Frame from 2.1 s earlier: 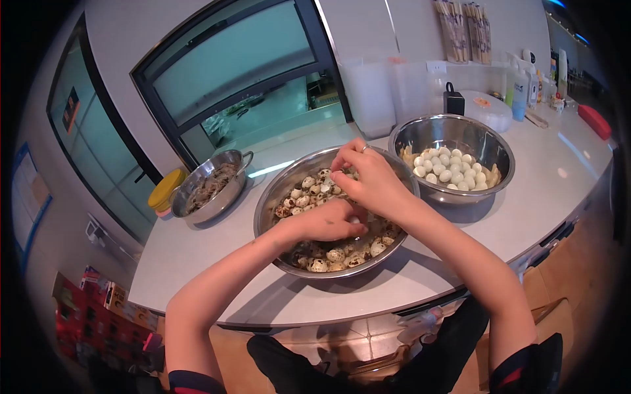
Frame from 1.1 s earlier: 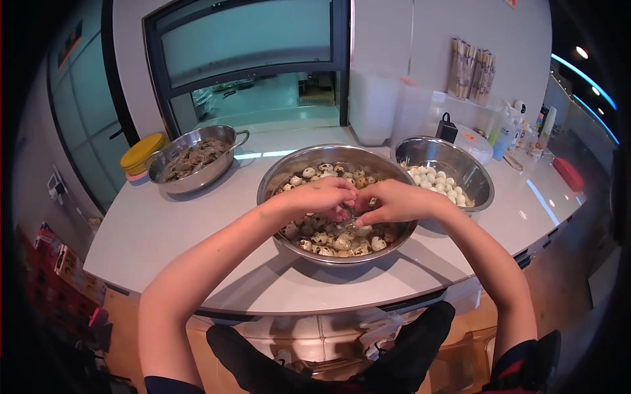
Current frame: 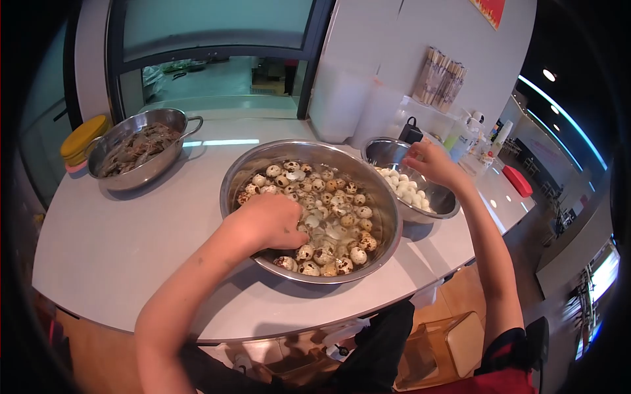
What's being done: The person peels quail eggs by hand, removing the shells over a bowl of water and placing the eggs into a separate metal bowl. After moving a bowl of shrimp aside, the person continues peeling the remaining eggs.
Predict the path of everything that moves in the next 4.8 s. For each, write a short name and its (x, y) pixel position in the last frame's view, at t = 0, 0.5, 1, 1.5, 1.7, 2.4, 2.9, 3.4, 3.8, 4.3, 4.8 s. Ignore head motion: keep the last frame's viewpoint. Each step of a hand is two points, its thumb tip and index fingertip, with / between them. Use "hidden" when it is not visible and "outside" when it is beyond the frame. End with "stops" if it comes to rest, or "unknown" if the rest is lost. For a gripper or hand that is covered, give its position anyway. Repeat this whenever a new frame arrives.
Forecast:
quail egg: hidden (317, 210) (316, 206) (319, 196) (319, 198) (320, 193) (322, 189) (329, 174) (326, 184) (330, 181) (325, 178)
left hand: (300, 237)/(284, 227) (323, 203)/(314, 198) (305, 181)/(294, 184) (317, 181)/(310, 187) (322, 183)/(318, 207) (312, 206)/(298, 205) (325, 178)/(323, 191) (327, 177)/(336, 180) (328, 189)/(334, 184) (328, 191)/(335, 177) (330, 190)/(323, 175)
right hand: (403, 165)/(406, 162) (325, 210)/(321, 198) (319, 212)/(315, 190) (323, 210)/(318, 197) (321, 203)/(316, 189) (321, 263)/(325, 249) (326, 197)/(319, 173) (343, 181)/(338, 169) (346, 186)/(343, 179) (346, 180)/(348, 171) (340, 189)/(339, 177)

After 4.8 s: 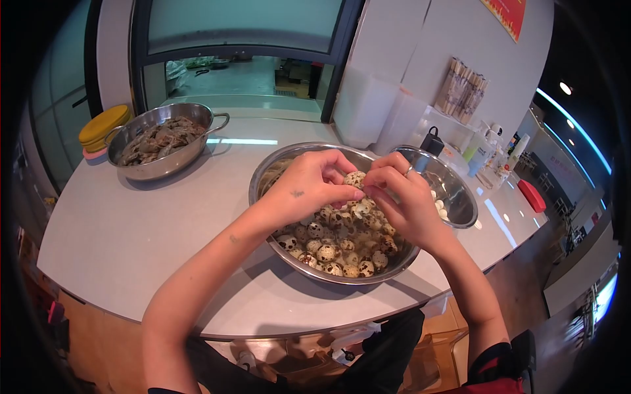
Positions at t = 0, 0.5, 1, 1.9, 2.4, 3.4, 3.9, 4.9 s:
left hand: (360, 193)/(353, 179) (363, 190)/(363, 175) (360, 197)/(373, 175) (369, 194)/(372, 186) (360, 176)/(365, 168) (354, 171)/(355, 174) (359, 176)/(359, 176) (362, 172)/(365, 168)
right hand: (369, 193)/(370, 181) (385, 185)/(387, 179) (397, 168)/(397, 164) (378, 202)/(381, 193) (387, 181)/(393, 170) (372, 189)/(374, 180) (368, 186)/(365, 171) (380, 161)/(383, 160)

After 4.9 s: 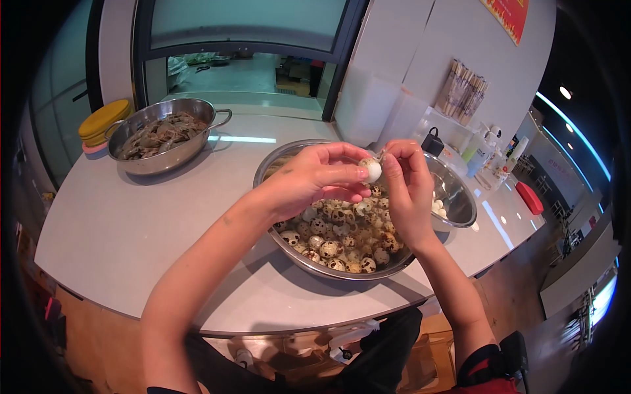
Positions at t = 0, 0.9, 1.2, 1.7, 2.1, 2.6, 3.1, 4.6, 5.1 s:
quail egg: (370, 170) (343, 160) (351, 168) (356, 170) (348, 189) (360, 198) (370, 206) (353, 186) (349, 179)
left hand: (368, 168)/(370, 165) (349, 153)/(358, 147) (356, 152)/(363, 154) (361, 160)/(363, 158) (356, 187)/(360, 191) (356, 232)/(347, 230) (370, 210)/(360, 205) (344, 180)/(339, 184) (350, 181)/(348, 180)
right hand: (385, 158)/(388, 158) (410, 151)/(410, 147) (365, 176)/(370, 163) (377, 161)/(377, 159) (376, 207)/(375, 202) (387, 214)/(383, 209) (389, 214)/(385, 203) (357, 201)/(350, 182) (355, 193)/(348, 169)

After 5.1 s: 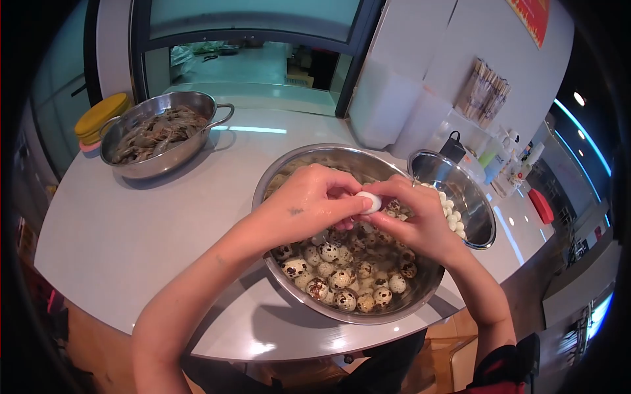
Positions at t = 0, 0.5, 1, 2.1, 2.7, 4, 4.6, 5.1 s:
quail egg: (369, 202) (368, 202) (369, 205) (368, 205) (368, 207) (367, 249) (386, 224) (399, 226)
left hand: (370, 208)/(367, 202) (370, 200)/(369, 206) (372, 206)/(368, 205) (374, 212)/(370, 192) (364, 194)/(361, 193) (333, 216)/(328, 210) (334, 218)/(339, 209) (344, 216)/(338, 214)
right hand: (374, 218)/(368, 191) (374, 217)/(370, 191) (372, 219)/(369, 195) (369, 221)/(371, 197) (368, 223)/(370, 199) (372, 253)/(372, 236) (383, 245)/(375, 223) (400, 251)/(385, 225)

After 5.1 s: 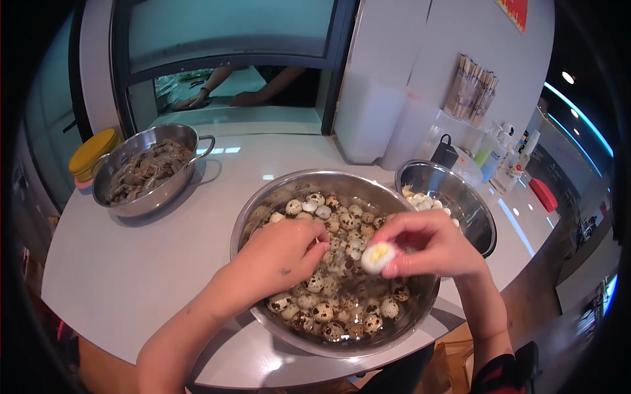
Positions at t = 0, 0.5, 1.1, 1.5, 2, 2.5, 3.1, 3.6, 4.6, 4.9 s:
left hand: (324, 247)/(320, 245) (328, 251)/(320, 247) (313, 240)/(321, 227) (324, 245)/(319, 233) (327, 245)/(321, 224) (346, 266)/(336, 260) (347, 273)/(341, 262) (344, 248)/(343, 253) (344, 256)/(344, 251) (341, 258)/(342, 246)
right hand: (381, 284)/(364, 256) (426, 388)/outside (326, 289)/(323, 272) (348, 268)/(353, 251) (347, 295)/(336, 276) (340, 278)/(344, 241) (351, 269)/(342, 247) (356, 256)/(350, 238) (356, 247)/(355, 241) (358, 238)/(356, 234)

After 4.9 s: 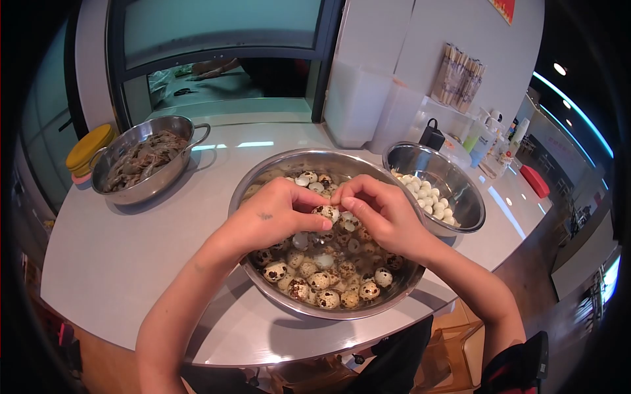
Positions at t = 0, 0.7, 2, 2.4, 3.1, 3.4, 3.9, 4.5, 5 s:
speckled quail egg: (326, 214) (326, 205) hidden hidden (323, 193) (316, 186) (309, 181) (321, 192) (309, 177)
left hand: (331, 223)/(332, 215) (330, 218)/(329, 199) (285, 188)/(286, 177) (286, 179)/(290, 169) (324, 201)/(325, 181) (323, 192)/(325, 177) (321, 191)/(323, 170) (325, 193)/(328, 178) (312, 177)/(317, 164)
right hand: (346, 205)/(344, 202) (344, 215)/(343, 207) (307, 208)/(314, 190) (303, 189)/(309, 177) (337, 173)/(342, 170) (338, 175)/(342, 173) (362, 158)/(363, 156) (339, 191)/(334, 181) (346, 223)/(340, 220)

